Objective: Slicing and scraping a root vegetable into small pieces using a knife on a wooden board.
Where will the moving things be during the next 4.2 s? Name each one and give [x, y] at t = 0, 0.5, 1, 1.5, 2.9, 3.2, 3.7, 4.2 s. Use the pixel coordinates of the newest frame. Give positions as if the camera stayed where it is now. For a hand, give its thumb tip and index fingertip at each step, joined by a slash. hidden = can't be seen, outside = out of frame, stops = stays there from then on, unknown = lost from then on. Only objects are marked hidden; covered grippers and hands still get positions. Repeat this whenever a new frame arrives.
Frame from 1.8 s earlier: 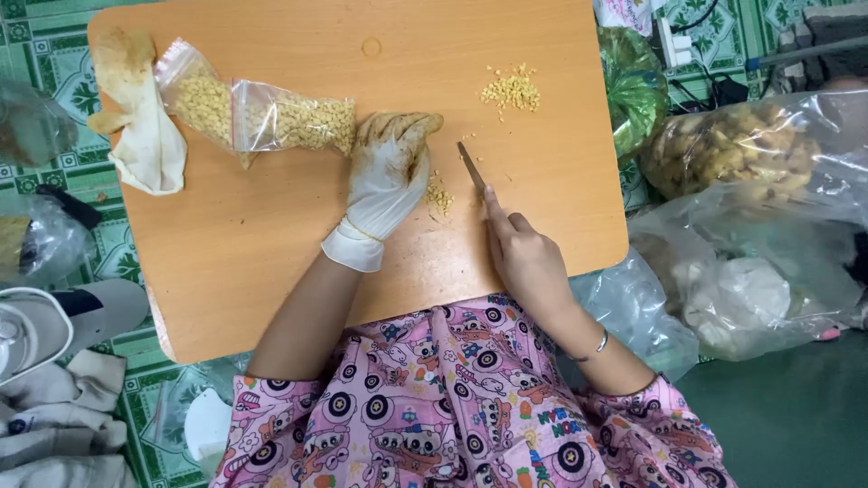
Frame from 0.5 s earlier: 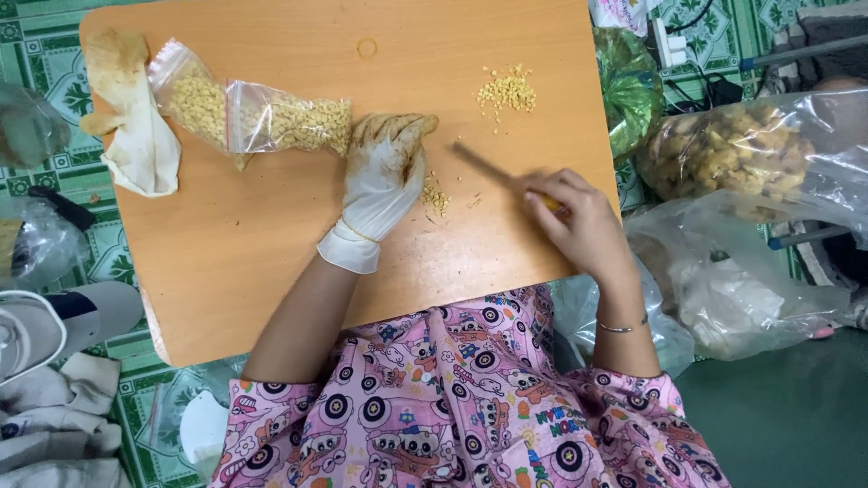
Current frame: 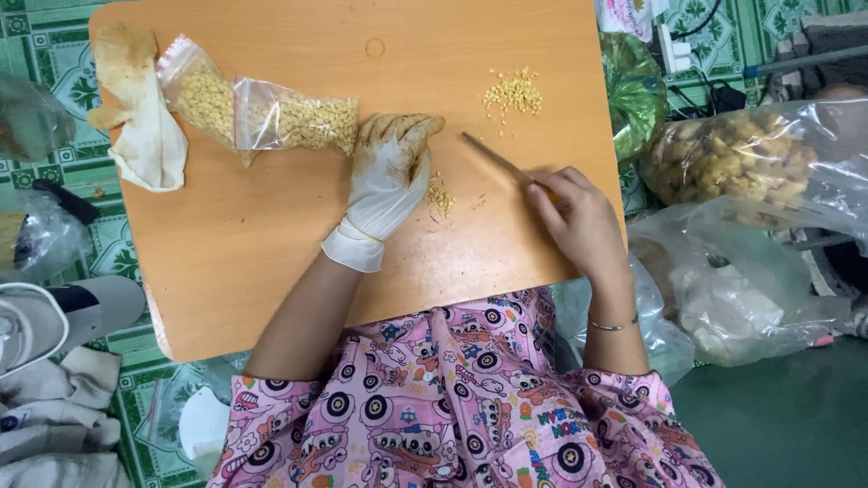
left hand: [424, 149]/[440, 122] [422, 148]/[439, 120] [428, 149]/[444, 122] [435, 150]/[451, 115] [442, 147]/[454, 118] [440, 147]/[454, 118] [440, 150]/[450, 121] [437, 157]/[455, 124]
right hand: [534, 190]/[528, 181] [523, 182]/[517, 174] [510, 162]/[502, 155] stops

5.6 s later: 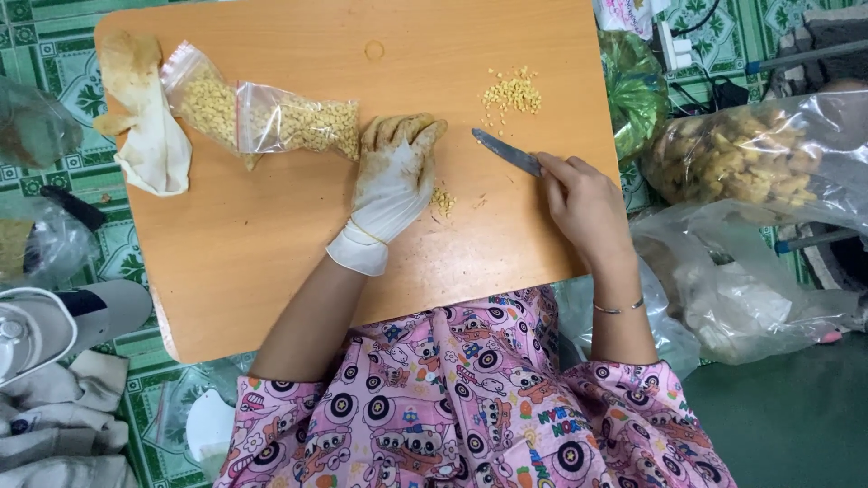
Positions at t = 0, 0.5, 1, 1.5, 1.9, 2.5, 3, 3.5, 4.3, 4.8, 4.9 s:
small knife with yellow-orange handle: [523, 161] [541, 159] [573, 129] [502, 199] [508, 186] [507, 194] [517, 178] [480, 194] [473, 199] stops
left hand: [431, 151]/[450, 121] [434, 155]/[448, 120] [431, 156]/[444, 117] [427, 159]/[445, 113] [418, 141]/[429, 97] [430, 163]/[435, 155] [424, 154]/[432, 143] stops
right hand: [551, 175]/[538, 164] [563, 188]/[552, 168] [583, 160]/[585, 144] [527, 214]/[527, 200] [533, 203]/[535, 192] [534, 207]/[534, 195] [540, 197]/[540, 182] [499, 236]/[486, 197] [495, 244]/[477, 204] [501, 243]/[479, 205] [499, 237]/[483, 203]

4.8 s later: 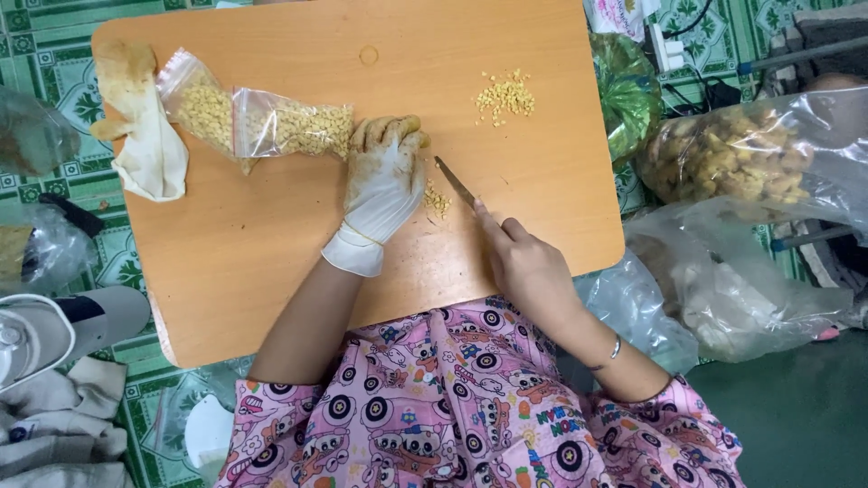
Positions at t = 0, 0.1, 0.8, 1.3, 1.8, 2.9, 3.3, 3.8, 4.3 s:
small knife with yellow-orange handle: [471, 201] [472, 201] [514, 172] [501, 176] [524, 170] [524, 162] [524, 168] [504, 181] [522, 169]
left hand: [422, 159]/[427, 144] [423, 161]/[428, 144] [425, 157]/[429, 145] [423, 158]/[428, 144] [423, 161]/[429, 147] [424, 159]/[430, 140] [426, 159]/[460, 126] [406, 154]/[441, 108] [418, 146]/[427, 102]
right hand: [498, 243]/[476, 206] [496, 238]/[480, 204] [532, 210]/[528, 167] [527, 219]/[511, 181] [544, 198]/[534, 178] [553, 194]/[548, 170] [549, 198]/[545, 169] [532, 206]/[527, 184] [547, 196]/[545, 175]

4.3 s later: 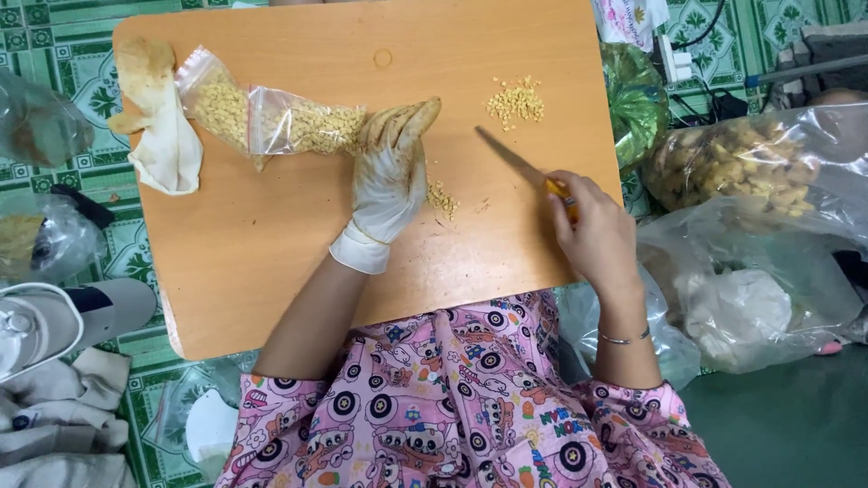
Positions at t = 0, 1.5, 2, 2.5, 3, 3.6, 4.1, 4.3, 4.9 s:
left hand: [426, 147]/[436, 103] [433, 153]/[450, 119] [431, 152]/[450, 121] [432, 155]/[447, 123] [430, 153]/[448, 126] [438, 158]/[445, 127] [438, 149]/[429, 129] [455, 161]/[439, 126] [429, 156]/[446, 129]

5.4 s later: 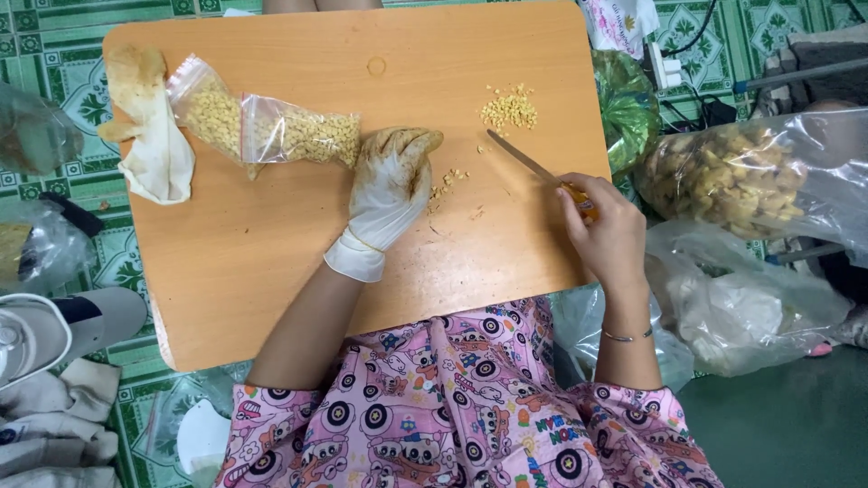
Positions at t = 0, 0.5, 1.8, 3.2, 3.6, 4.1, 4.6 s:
small knife with yellow-orange handle: [540, 171] [531, 175] [522, 179] [532, 169] [531, 170] [513, 183] [519, 177]
left hand: [423, 164]/[439, 138] [423, 164]/[439, 136] [431, 166]/[442, 130] [420, 164]/[434, 139] [420, 165]/[433, 139] [448, 172]/[443, 131] [434, 148]/[432, 119]
right hand: [563, 195]/[564, 182] [555, 198]/[555, 185] [541, 201]/[533, 188] [554, 193]/[549, 178] [546, 197]/[545, 179] [536, 205]/[531, 190] [539, 201]/[535, 187]

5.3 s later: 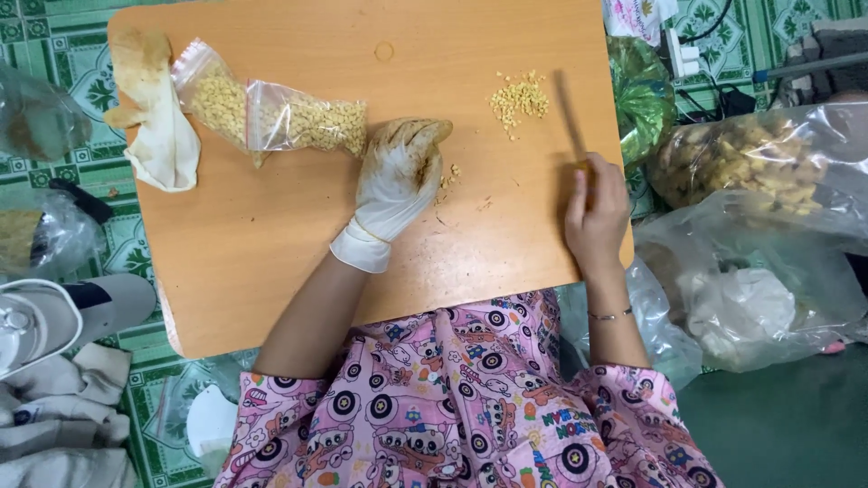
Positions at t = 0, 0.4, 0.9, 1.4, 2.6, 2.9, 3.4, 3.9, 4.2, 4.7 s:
small knife with yellow-orange handle: [576, 140] [533, 161] [496, 168] [471, 192] [467, 194] [466, 193] [466, 192] [434, 195] [418, 195] [432, 181]
left hand: [430, 154]/[445, 126] [427, 138]/[447, 102] [429, 141]/[443, 104] [435, 138]/[446, 115] [435, 139]/[441, 99] [433, 141]/[446, 119] [450, 145]/[456, 128] [413, 153]/[413, 169] [408, 154]/[408, 177] [419, 147]/[422, 144]
right hand: [584, 172]/[583, 157] [547, 177]/[547, 169] [498, 217]/[503, 186] [478, 255]/[475, 199] [475, 261]/[473, 199] [474, 259]/[473, 201] [472, 261]/[473, 198] [456, 262]/[444, 197] [439, 257]/[425, 202] [452, 239]/[442, 181]

